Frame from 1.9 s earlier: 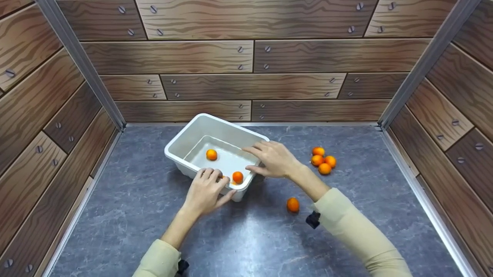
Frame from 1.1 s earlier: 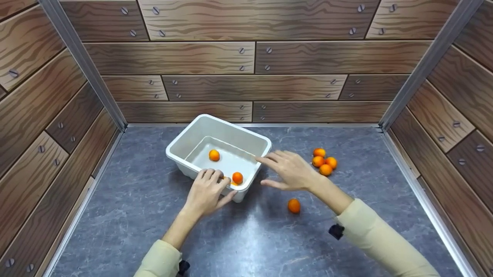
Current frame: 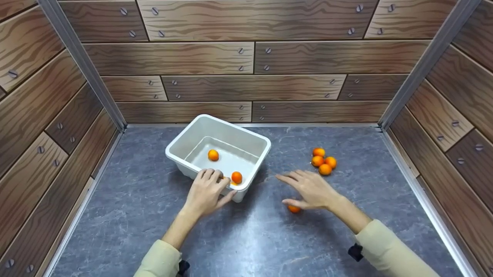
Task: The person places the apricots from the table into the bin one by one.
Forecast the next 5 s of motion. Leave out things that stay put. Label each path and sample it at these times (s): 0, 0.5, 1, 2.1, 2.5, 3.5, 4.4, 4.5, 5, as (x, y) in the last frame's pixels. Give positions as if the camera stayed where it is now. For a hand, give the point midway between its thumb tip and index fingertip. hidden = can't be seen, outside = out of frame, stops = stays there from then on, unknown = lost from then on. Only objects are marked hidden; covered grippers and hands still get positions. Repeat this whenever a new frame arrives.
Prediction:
orange apricot: (293, 207) (293, 207) (293, 207) (293, 206) (292, 206) (288, 193) (277, 177) (276, 176) (267, 167)
right hand: (286, 191) (292, 196) (295, 203) (296, 208) (295, 208) (290, 196) (280, 181) (278, 179) (270, 171)

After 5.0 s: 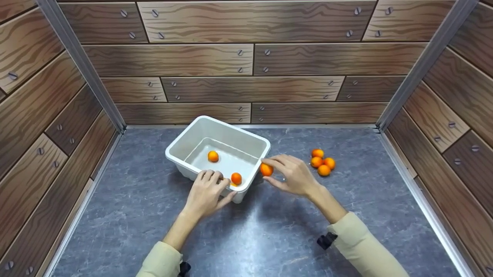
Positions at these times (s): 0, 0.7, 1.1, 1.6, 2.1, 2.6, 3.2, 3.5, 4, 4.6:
orange apricot: (267, 168) (251, 160) (245, 159) (242, 161) (226, 176) stops
right hand: (270, 172) (254, 164) (248, 164) (245, 165) (247, 163) (265, 161) (294, 161) (307, 164) (322, 170) (324, 175)

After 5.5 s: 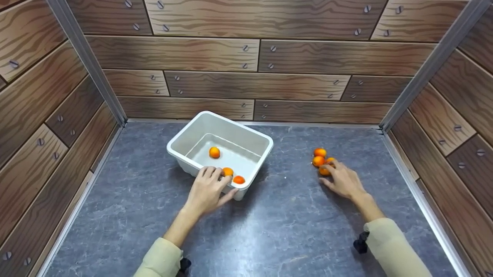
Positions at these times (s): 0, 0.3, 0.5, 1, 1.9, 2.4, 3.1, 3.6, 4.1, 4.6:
orange apricot: (325, 170) (325, 171) (324, 173) (319, 175) (299, 164) (282, 153) (257, 150) (247, 154) (253, 165) (253, 165)
right hand: (326, 176) (326, 177) (326, 177) (319, 179) (300, 169) (285, 157) (260, 154) (251, 158) (251, 159) (267, 156)

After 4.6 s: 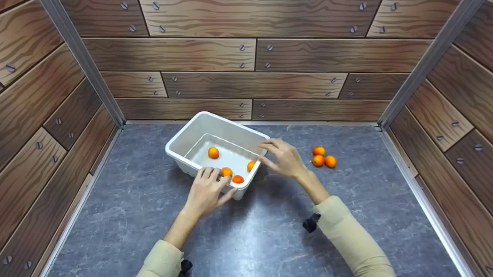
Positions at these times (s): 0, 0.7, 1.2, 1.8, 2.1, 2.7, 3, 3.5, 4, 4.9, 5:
orange apricot: (318, 160) (318, 160) (318, 160) (318, 160) (318, 160) (317, 161) (313, 161) (305, 155) (289, 145) (250, 150) (249, 152)
right hand: (265, 156) (295, 156) (307, 162) (316, 163) (318, 163) (318, 166) (314, 165) (305, 160) (291, 152) (251, 158) (249, 160)

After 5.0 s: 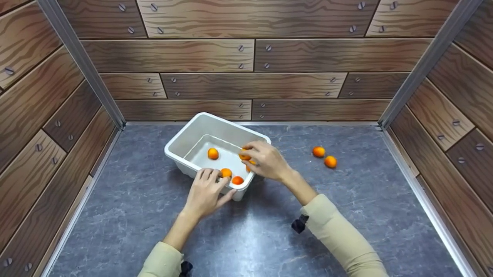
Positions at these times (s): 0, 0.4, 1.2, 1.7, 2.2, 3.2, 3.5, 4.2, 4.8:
orange apricot: (246, 154) (239, 163) stops
orange apricot: (330, 162) (330, 162) (330, 162) (330, 162) (330, 162) (330, 164) (328, 164) (311, 159) (295, 154)
right hand: (249, 161) (247, 163) (283, 161) (308, 159) (324, 161) (333, 168) (331, 167) (314, 163) (299, 158)

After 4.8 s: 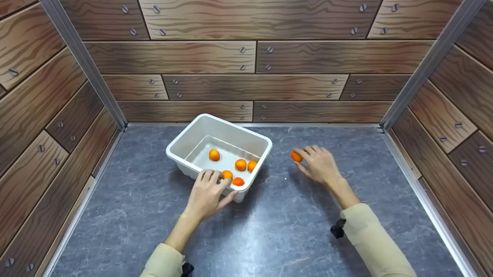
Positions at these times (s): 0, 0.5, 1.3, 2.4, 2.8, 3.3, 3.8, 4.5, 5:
orange apricot: (297, 155) (280, 149) (253, 151) (246, 173) stops
right hand: (300, 159) (284, 152) (258, 155) (276, 149) (293, 146) (305, 150) (313, 155) (317, 158) (319, 160)

